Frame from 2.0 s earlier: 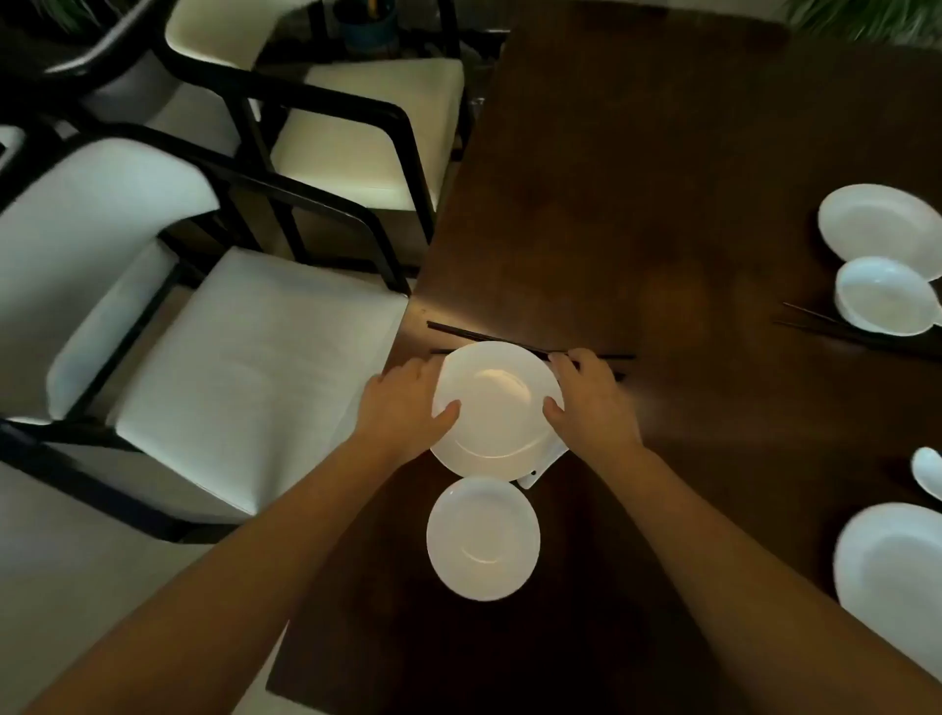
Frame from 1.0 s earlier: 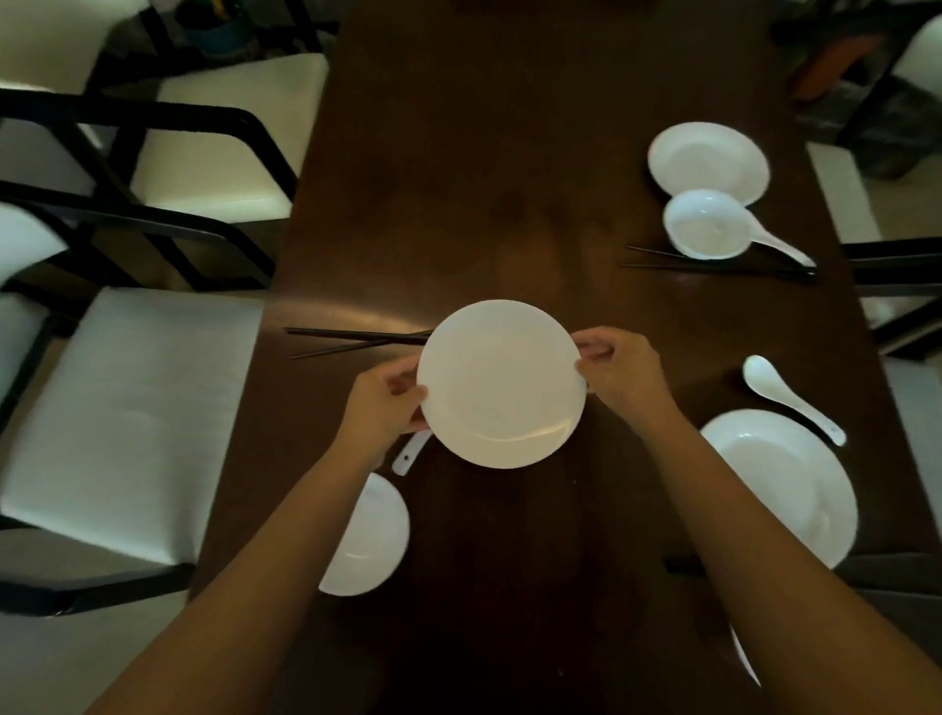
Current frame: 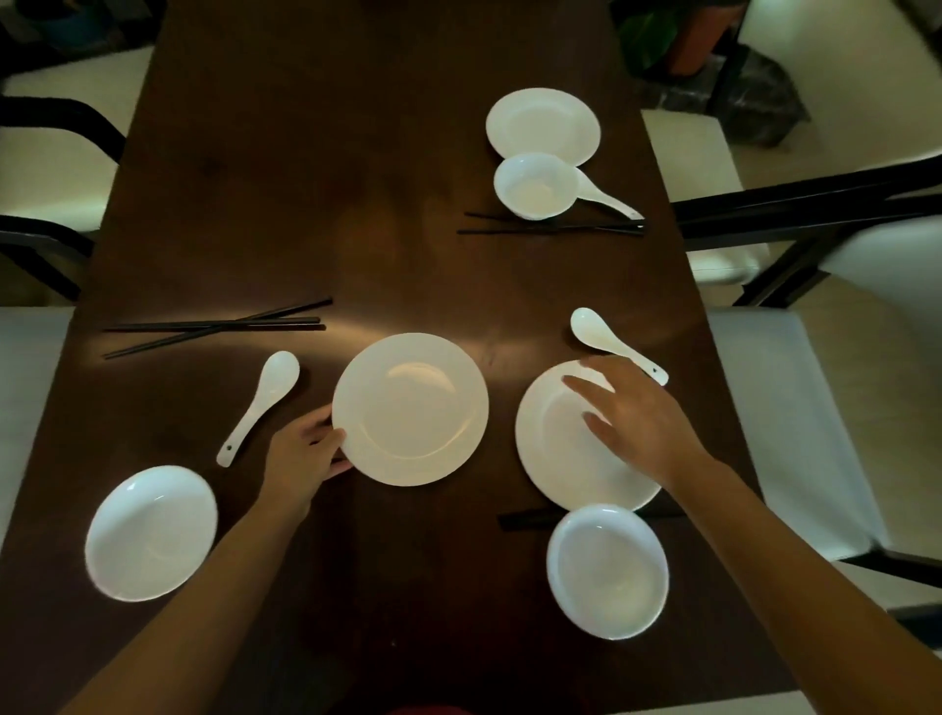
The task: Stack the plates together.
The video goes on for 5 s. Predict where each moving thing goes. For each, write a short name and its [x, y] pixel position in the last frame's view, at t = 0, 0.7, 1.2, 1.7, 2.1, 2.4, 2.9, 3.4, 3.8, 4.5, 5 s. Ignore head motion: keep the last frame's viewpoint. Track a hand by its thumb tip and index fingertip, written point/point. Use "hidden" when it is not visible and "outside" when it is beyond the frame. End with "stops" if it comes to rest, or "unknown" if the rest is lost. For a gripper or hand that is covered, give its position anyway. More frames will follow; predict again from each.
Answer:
white plate: [586, 438] [589, 435] [540, 373] [415, 391] [416, 381] [418, 369] [418, 360] [430, 307] [438, 285] stops
white plate: [543, 125] [543, 125] [543, 125] [543, 125] [543, 125] [543, 125] [543, 125] [543, 125] [543, 125] [542, 125] [472, 82]
left hand: [344, 428]/[338, 402] [345, 422]/[345, 405] [344, 418]/[344, 412] [350, 423]/[341, 402] [350, 403]/[348, 377] [348, 390]/[341, 374] [411, 424]/[404, 381] [423, 373]/[429, 339] [431, 364]/[438, 330] [452, 314]/[448, 310] [378, 147]/[407, 179]
right hand: [589, 417]/[572, 377] [653, 438]/[658, 416] [610, 364]/[612, 337] [479, 375]/[478, 356] [481, 368]/[483, 346] [480, 356]/[482, 337] [483, 352]/[484, 334] [502, 303]/[501, 291] [592, 158]/[598, 127] [596, 151]/[574, 128] [533, 97]/[525, 76]

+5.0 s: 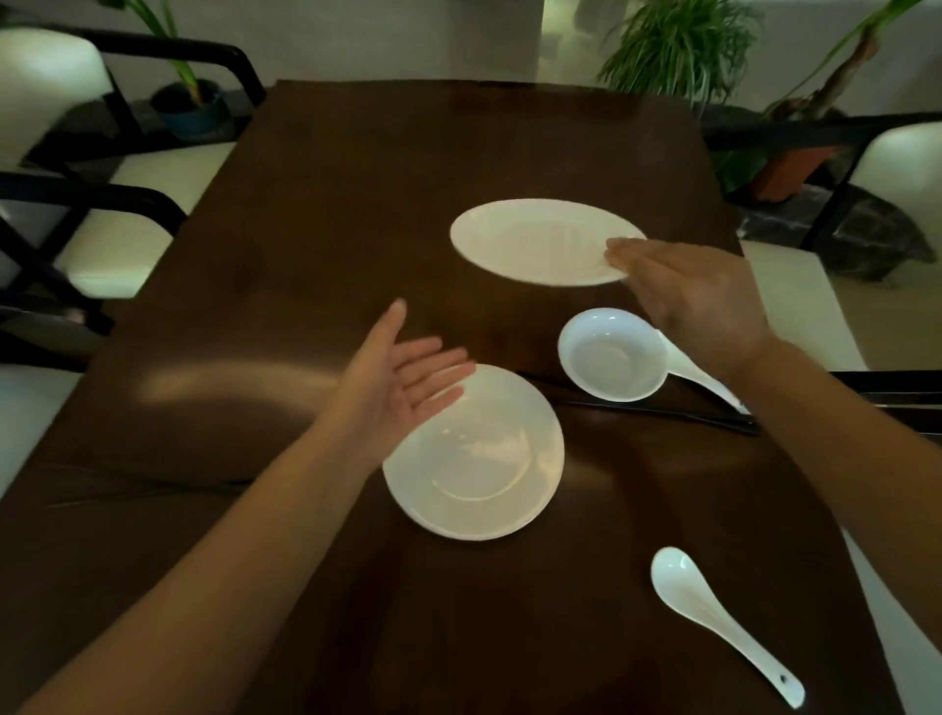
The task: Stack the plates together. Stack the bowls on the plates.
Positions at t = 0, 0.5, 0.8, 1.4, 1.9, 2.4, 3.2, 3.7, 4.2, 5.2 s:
white plate: [548, 242] [476, 354] [474, 411] [472, 439] [473, 444] [443, 596] outside outside stops
left hand: [414, 312]/[447, 344] [409, 371]/[413, 352] [400, 410]/[408, 397] [395, 444]/[388, 436] [390, 455]/[383, 435] [343, 616]/[342, 578] outside outside outside outside/[294, 704]
right hand: [628, 269]/[619, 243] [579, 376]/[597, 323] [544, 428]/[553, 403] [541, 449]/[554, 426] [544, 469]/[552, 441] [530, 629]/[540, 585] outside outside outside outside

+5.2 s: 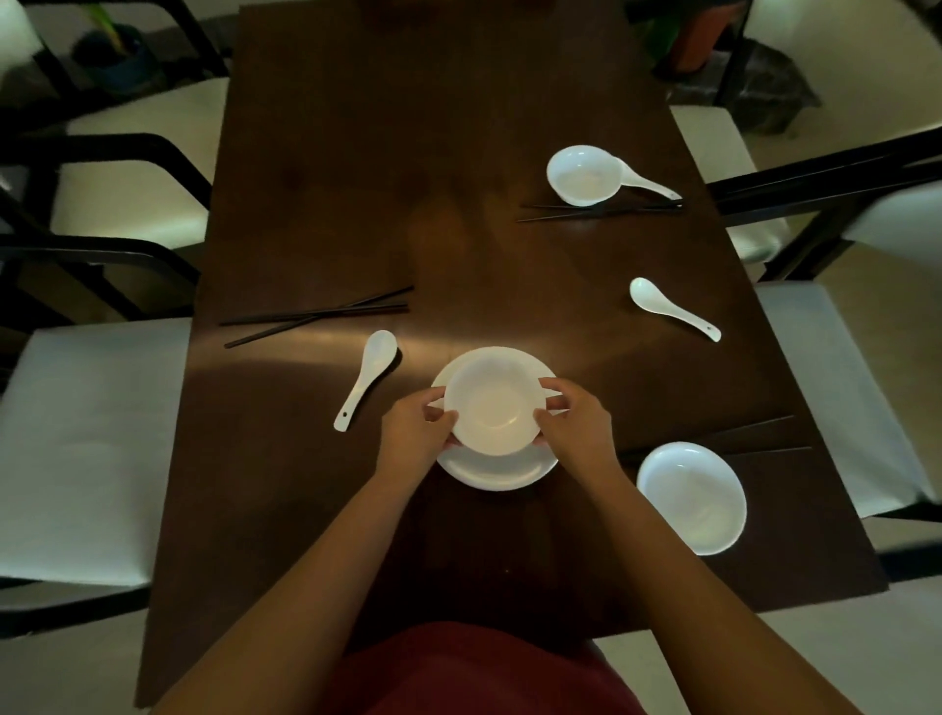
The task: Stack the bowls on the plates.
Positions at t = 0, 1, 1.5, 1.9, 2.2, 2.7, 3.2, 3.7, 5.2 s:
small white bowl: [692, 498] [691, 496] [609, 396] [506, 388] [503, 398] [502, 403] [512, 403] hidden hidden
small white bowl: [584, 175] [584, 175] [584, 175] [584, 175] [584, 175] [584, 175] [584, 175] [584, 175] [516, 398]
left hand: [453, 413]/[446, 389] [652, 501]/[652, 468] [558, 420]/[556, 377] [471, 419]/[462, 373] [469, 430]/[456, 384] [452, 415]/[449, 390] [503, 283]/[502, 243] [554, 164]/[543, 139] [476, 403]/[459, 365]
right hand: [534, 402]/[539, 380] [735, 508]/[734, 478] [644, 393]/[634, 362] [545, 376]/[534, 348] [539, 381]/[531, 355] [544, 390]/[536, 367] [611, 276]/[607, 247] [626, 172]/[634, 145] [556, 377]/[550, 349]

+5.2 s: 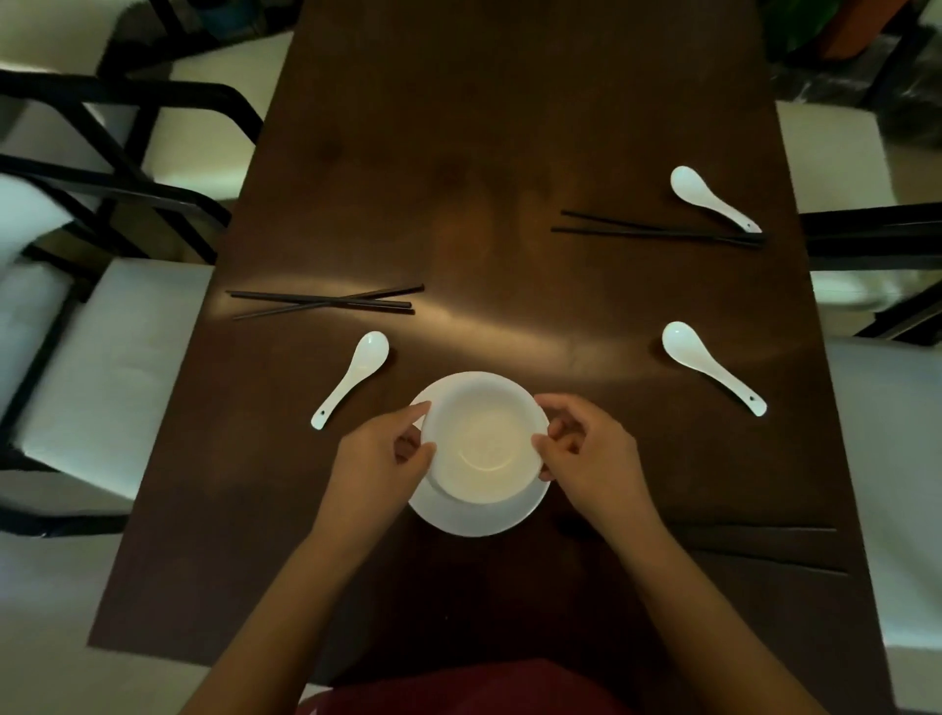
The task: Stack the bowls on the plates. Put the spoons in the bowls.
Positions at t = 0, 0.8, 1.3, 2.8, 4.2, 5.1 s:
white ceramic spoon: [353, 376] [353, 376] [361, 367] [549, 338] [574, 264] [587, 310]
white ceramic spoon: [709, 366] [709, 366] [698, 354] [552, 334] [577, 260] [590, 308]
white ceramic spoon: [711, 199] [711, 199] [711, 199] [711, 199] [695, 182] [596, 304]
left hand: [433, 442]/[428, 394] [422, 442]/[419, 407] [353, 380]/[341, 366] [553, 353]/[546, 331] [565, 285]/[570, 281] [573, 335]/[582, 330]
right hand: [530, 432]/[531, 398] [518, 438]/[523, 407] [689, 359]/[715, 337] [566, 294]/[582, 281] [708, 185]/[707, 190] [609, 277]/[623, 263]

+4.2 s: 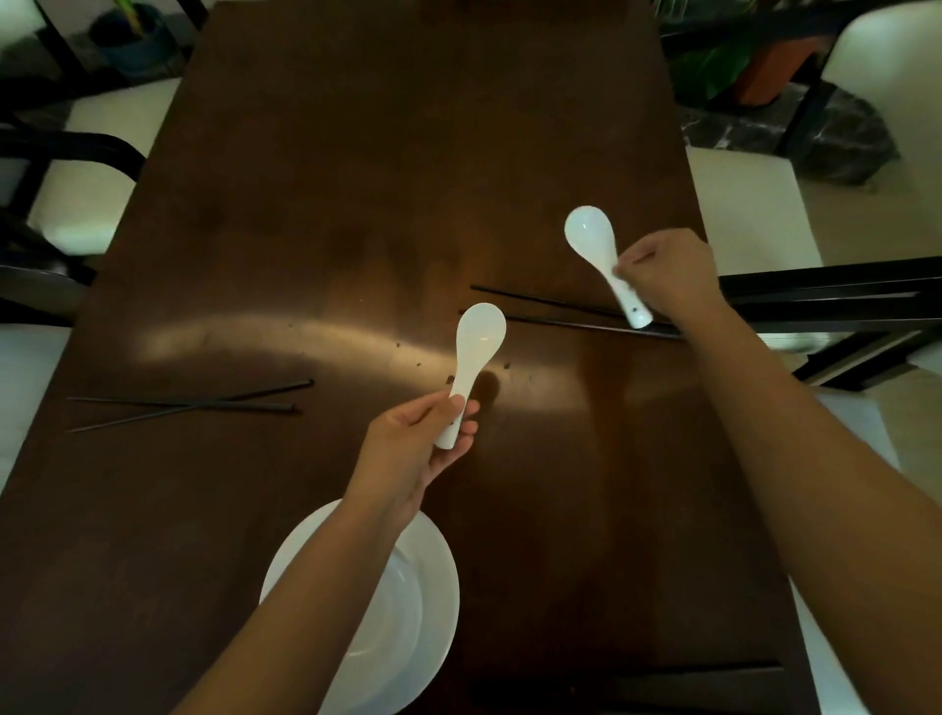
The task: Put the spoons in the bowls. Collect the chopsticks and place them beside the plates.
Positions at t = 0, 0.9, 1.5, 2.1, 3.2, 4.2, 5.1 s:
white ceramic spoon: [469, 369] [468, 462] [326, 590] [283, 644] hidden hidden hidden
white ceramic spoon: [469, 369] [462, 486] [290, 643] [243, 697] hidden hidden hidden
white ceramic spoon: [606, 262] [482, 433] [357, 536] [325, 585] [347, 609] stops
black chopsticks: [191, 405] [191, 405] [191, 405] [191, 405] [212, 406] [357, 312] [436, 324]
left hand: [457, 399]/[464, 392] [450, 489]/[465, 475] [260, 602]/[275, 568] [213, 621]/[228, 596] [172, 422]/[178, 379] [327, 307]/[338, 309] [434, 315]/[443, 311]
right hand: [619, 266]/[620, 270] [494, 408]/[515, 384] [412, 543]/[413, 518] [373, 598]/[374, 567] [251, 416]/[250, 377] [379, 380]/[376, 378] [602, 331]/[603, 304]

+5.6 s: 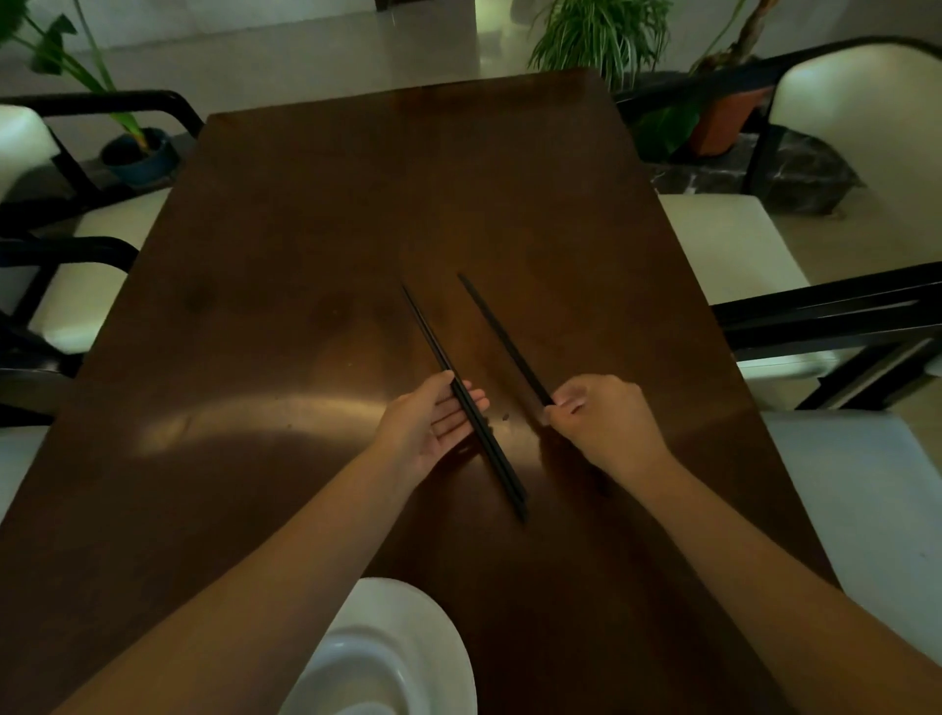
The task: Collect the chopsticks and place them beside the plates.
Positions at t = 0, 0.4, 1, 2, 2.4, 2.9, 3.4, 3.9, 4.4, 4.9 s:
black chopsticks: [468, 401] [474, 405] [514, 459] [604, 628] [619, 593] [630, 567] [664, 524] [790, 465] [798, 506] outside
black chopsticks: [530, 376] [476, 391] [513, 443] [590, 591] [600, 561] [611, 542] [639, 498] [746, 434] [739, 453] [570, 693]
black chopsticks: outside outside outside [720, 638] [641, 562] [620, 548] [643, 502] [753, 439] [749, 462] [571, 712]
left hand: [454, 375]/[471, 387] [478, 389]/[486, 388] [516, 426]/[522, 425] [613, 578]/[626, 577] [614, 556]/[644, 566] [632, 528]/[658, 523] [653, 535]/[684, 525] [565, 490]/[634, 536] [546, 530]/[613, 541] outside
right hand: [541, 410]/[544, 406] [488, 439]/[495, 432] outside [715, 639]/[696, 627] [665, 544]/[645, 538] [679, 459]/[687, 423] [641, 425]/[632, 418] [836, 340]/[824, 347] [792, 391]/[774, 399] [563, 614]/[559, 620]

